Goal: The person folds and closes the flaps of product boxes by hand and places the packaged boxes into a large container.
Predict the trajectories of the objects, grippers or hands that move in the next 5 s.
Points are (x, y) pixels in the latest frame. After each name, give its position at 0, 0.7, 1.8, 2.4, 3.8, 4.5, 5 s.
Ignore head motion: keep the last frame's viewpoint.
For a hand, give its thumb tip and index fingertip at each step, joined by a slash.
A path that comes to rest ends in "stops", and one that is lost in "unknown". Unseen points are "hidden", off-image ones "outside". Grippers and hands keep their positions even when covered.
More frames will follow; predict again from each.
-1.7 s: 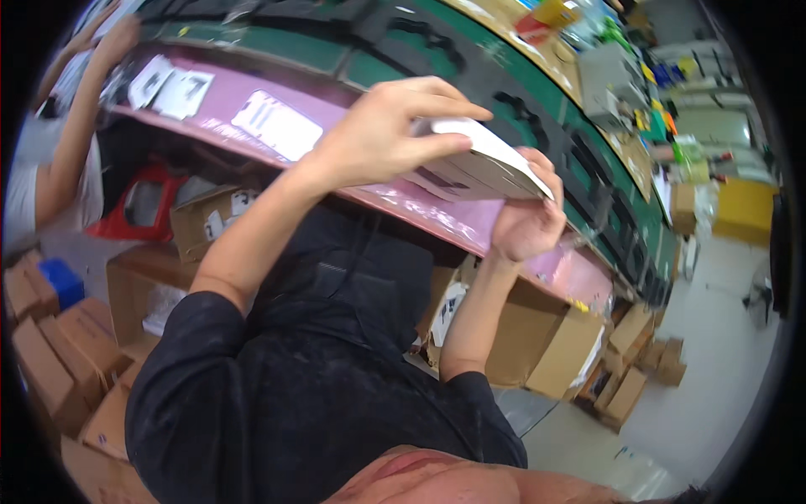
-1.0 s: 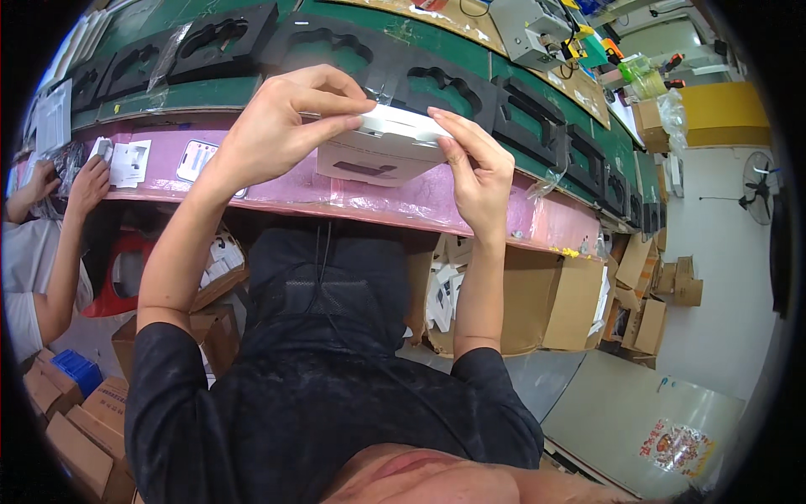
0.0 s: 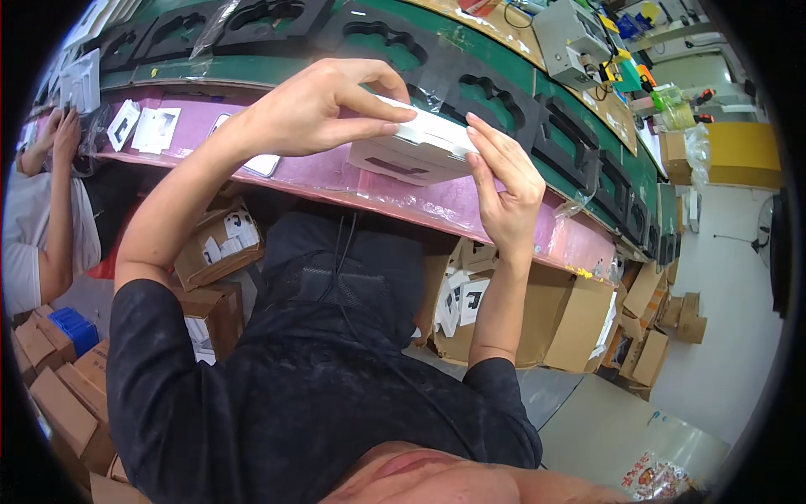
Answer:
left hand: (383, 128)/(411, 116) (375, 146)/(413, 121) (378, 134)/(419, 120) (383, 133)/(420, 113) (392, 125)/(422, 109) stops
right hand: (467, 154)/(471, 130) (459, 155)/(461, 132) (454, 162)/(469, 137) (470, 152)/(470, 125) (499, 157)/(500, 135) (491, 158)/(491, 139) (473, 170)/(477, 145)

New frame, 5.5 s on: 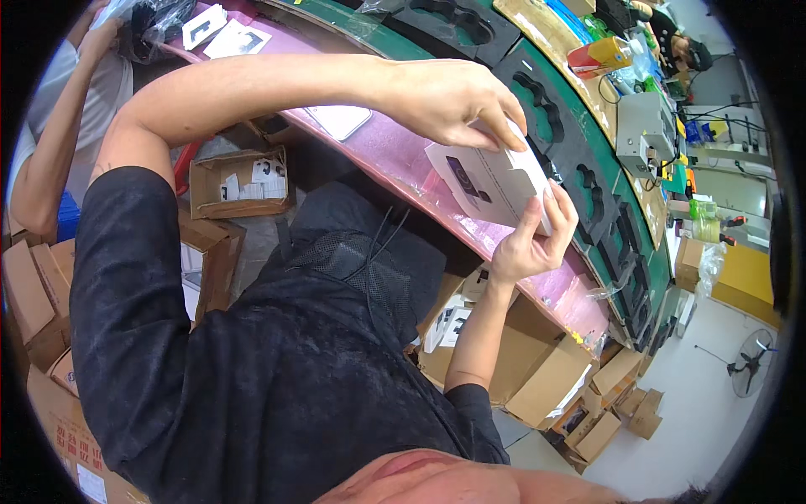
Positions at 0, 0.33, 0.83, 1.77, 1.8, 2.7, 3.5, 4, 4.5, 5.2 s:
white product box: (491, 181) (501, 180) (519, 191) (526, 196) (527, 195) (527, 194) (514, 193) (488, 182) stops
left hand: (485, 153)/(521, 156) (483, 154)/(518, 154) (501, 188)/(534, 179) (520, 190)/(544, 183) (528, 192)/(552, 186) (519, 200)/(541, 192) (486, 186)/(508, 177) (306, 76)/(332, 71) (312, 76)/(333, 76) (312, 80)/(333, 78)
right hand: (530, 195)/(544, 187) (520, 192)/(539, 188) (513, 193)/(536, 186) (528, 204)/(540, 195) (533, 209)/(543, 199) (540, 214)/(547, 199) (538, 223)/(545, 208) stops

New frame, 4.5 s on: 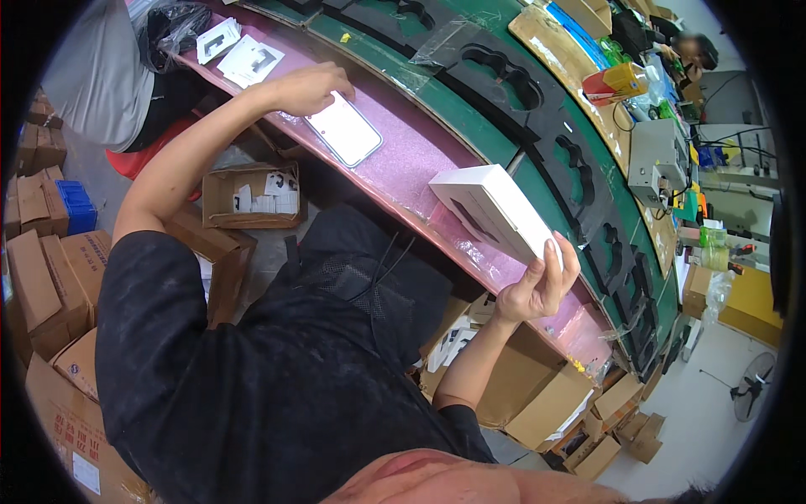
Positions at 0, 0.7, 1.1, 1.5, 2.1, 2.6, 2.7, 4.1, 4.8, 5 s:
white product box: (492, 212) (494, 214) (496, 210) (511, 213) (545, 255) (501, 380) (480, 366) hidden hidden hidden
white product box: hidden hidden hidden outside outside outside outside outside (565, 88) (580, 246)
left hand: (325, 97)/(346, 97) (325, 100)/(346, 99) (342, 112)/(357, 101) (488, 205)/(526, 190) (542, 204)/(580, 186) (499, 219)/(506, 222) (489, 211)/(494, 213) outside (551, 63)/(579, 3) (546, 225)/(569, 150)
right hand: (538, 253)/(547, 239) (538, 255)/(546, 238) (532, 247)/(545, 235) (529, 239)/(543, 227) (568, 262)/(594, 259) (505, 417)/(501, 414) (488, 398)/(485, 397) (544, 267)/(551, 256) (582, 248)/(624, 225) (587, 253)/(611, 225)

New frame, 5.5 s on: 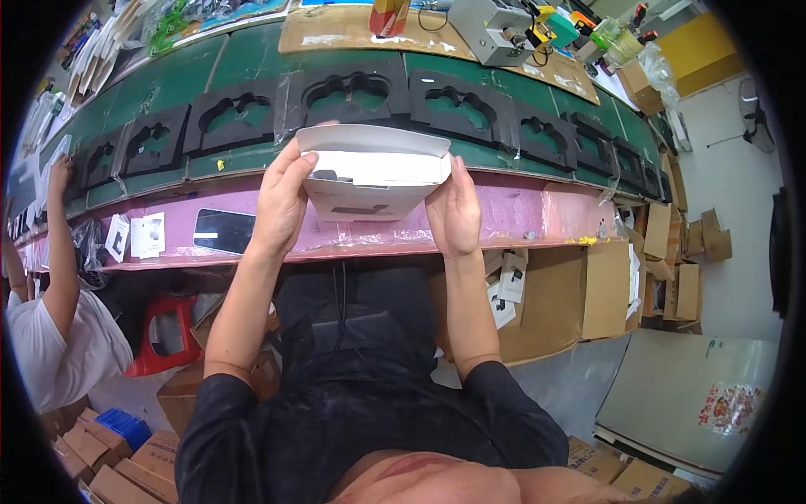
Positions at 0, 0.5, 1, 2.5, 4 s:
white product box: (373, 176) (366, 172) (356, 172) (342, 174) (332, 192)
left hand: (312, 151)/(329, 124) (307, 169)/(329, 166) (325, 169)/(331, 143) (309, 180)/(320, 159) (296, 215)/(311, 187)
right hand: (454, 160)/(418, 136) (419, 166)/(406, 161) (415, 165)/(404, 156) (396, 175)/(388, 151) (385, 209)/(375, 179)

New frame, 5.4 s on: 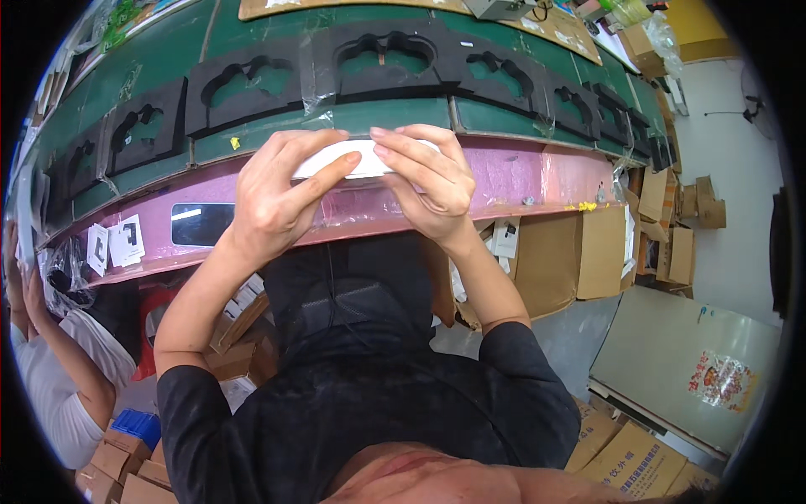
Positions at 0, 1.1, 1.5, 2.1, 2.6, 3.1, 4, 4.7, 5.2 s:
white product box: (356, 164) (361, 150) (368, 150) (365, 149) (370, 152) (363, 149) (350, 147) stops
left hand: (332, 180)/(361, 152) (363, 165)/(369, 137) (364, 177)/(373, 155) (362, 177)/(366, 160) (357, 178)/(362, 161) (355, 180)/(360, 167) (358, 175)/(352, 167) (344, 157)/(344, 117) (343, 165)/(354, 124)
right hand: (375, 181)/(376, 152) (385, 146)/(380, 127) (386, 146)/(383, 126) (384, 149)/(381, 129) (383, 151)/(379, 132) (383, 153)/(379, 132) (378, 150)/(374, 129) (372, 153)/(368, 133) (369, 153)/(367, 133)

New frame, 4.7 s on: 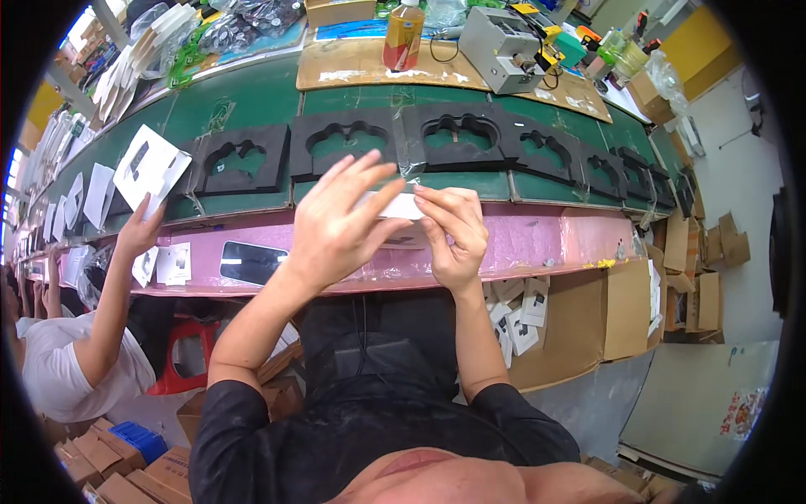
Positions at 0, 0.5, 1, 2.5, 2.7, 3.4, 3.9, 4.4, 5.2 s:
white product box: (401, 214) (396, 215) (397, 220) (483, 240) (598, 302) (552, 334) (555, 346) hidden hidden
left hand: (398, 217)/(402, 183) (396, 224)/(408, 190) (393, 228)/(404, 193) (383, 215)/(391, 179) (393, 224)/(403, 212) (434, 259)/(442, 251) unknown
right hand: (421, 216)/(418, 199) (418, 216)/(417, 199) (418, 218)/(420, 198) (556, 261)/(571, 240) (629, 328)/(628, 319) (568, 357)/(566, 355) (704, 390)/(718, 349) unknown

